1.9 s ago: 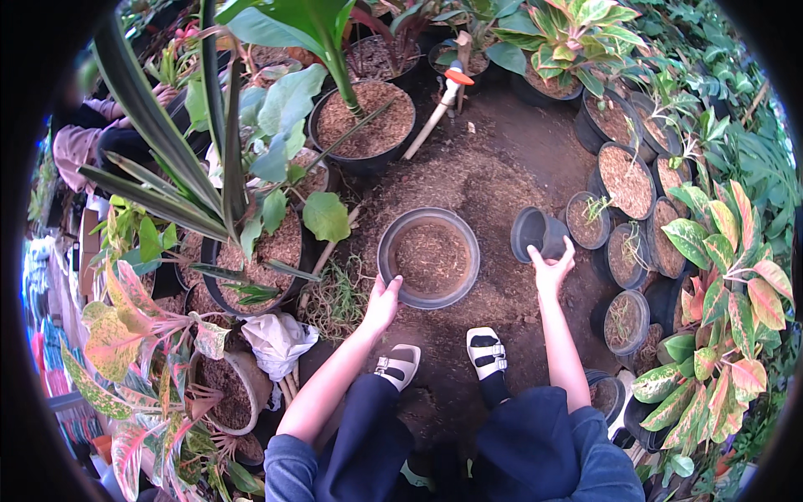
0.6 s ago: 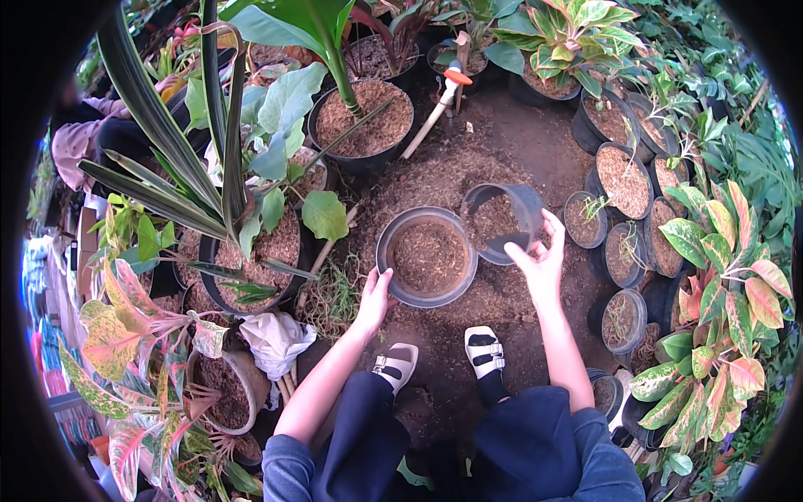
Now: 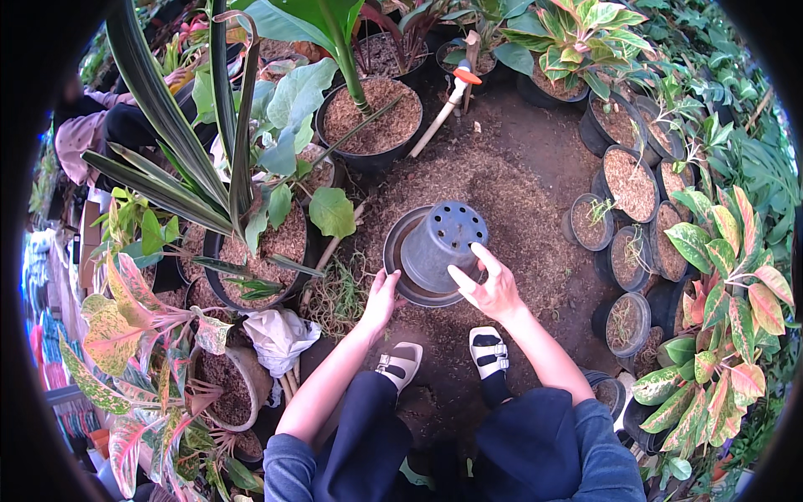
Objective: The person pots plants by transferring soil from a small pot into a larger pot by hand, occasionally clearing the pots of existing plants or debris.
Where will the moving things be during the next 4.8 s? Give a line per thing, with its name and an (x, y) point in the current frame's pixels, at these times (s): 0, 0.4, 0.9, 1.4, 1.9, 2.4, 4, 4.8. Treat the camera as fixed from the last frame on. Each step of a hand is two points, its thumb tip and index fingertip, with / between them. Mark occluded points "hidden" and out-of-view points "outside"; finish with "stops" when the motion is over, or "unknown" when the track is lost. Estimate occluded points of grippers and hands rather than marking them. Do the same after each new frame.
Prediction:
large dark plastic pot with soil: (427, 259) (433, 256) (438, 253) (474, 270) (464, 326) (483, 330) (430, 300) (470, 320)
small dark plastic pot: (444, 245) (534, 220) (548, 268) stops
left hand: (397, 271)/(396, 266) (403, 269)/(403, 272) (400, 268)/(409, 265) (392, 314)/(429, 302) (383, 363)/(414, 334) (394, 349)/(402, 311) (360, 338)/(385, 312) (394, 352)/(394, 305)
right hand: (465, 280)/(453, 268) (519, 250)/(566, 225) (538, 280)/(543, 281) (604, 275)/(580, 238) (662, 280)/(644, 281) (556, 288)/(569, 260) (606, 250)/(617, 237) (545, 325)/(530, 323)

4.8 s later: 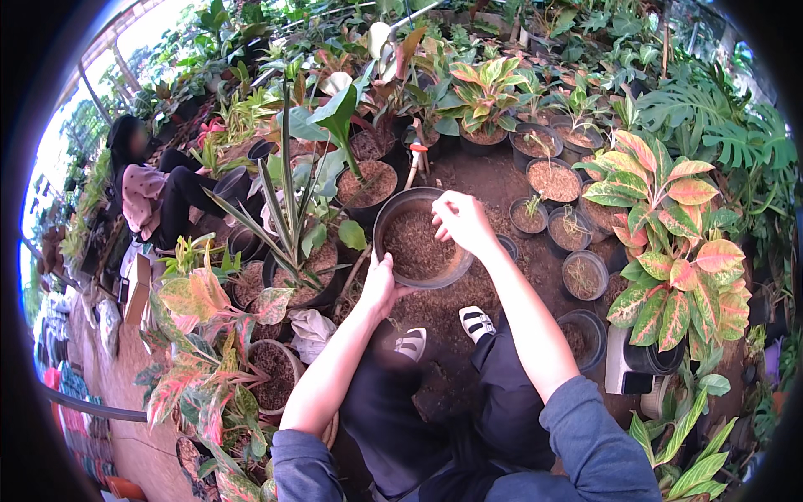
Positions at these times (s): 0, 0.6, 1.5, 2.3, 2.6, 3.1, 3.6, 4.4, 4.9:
large dark plastic pot with soil: (423, 238) (434, 237) (435, 229) (440, 233) (441, 233) (438, 234) (432, 234) (434, 237) (426, 233)
left hand: (388, 255)/(387, 242) (397, 253)/(401, 243) (397, 245)/(400, 235) (398, 248)/(401, 237) (399, 248)/(403, 238) (399, 248)/(399, 236) stops
right hand: (436, 205)/(435, 213) (419, 213)/(417, 218) (416, 225)/(414, 233) (421, 217)/(413, 222) (417, 233)/(414, 241) (418, 242)/(423, 249) (421, 248)/(431, 253) (426, 224)/(434, 227) (410, 237)/(419, 210)

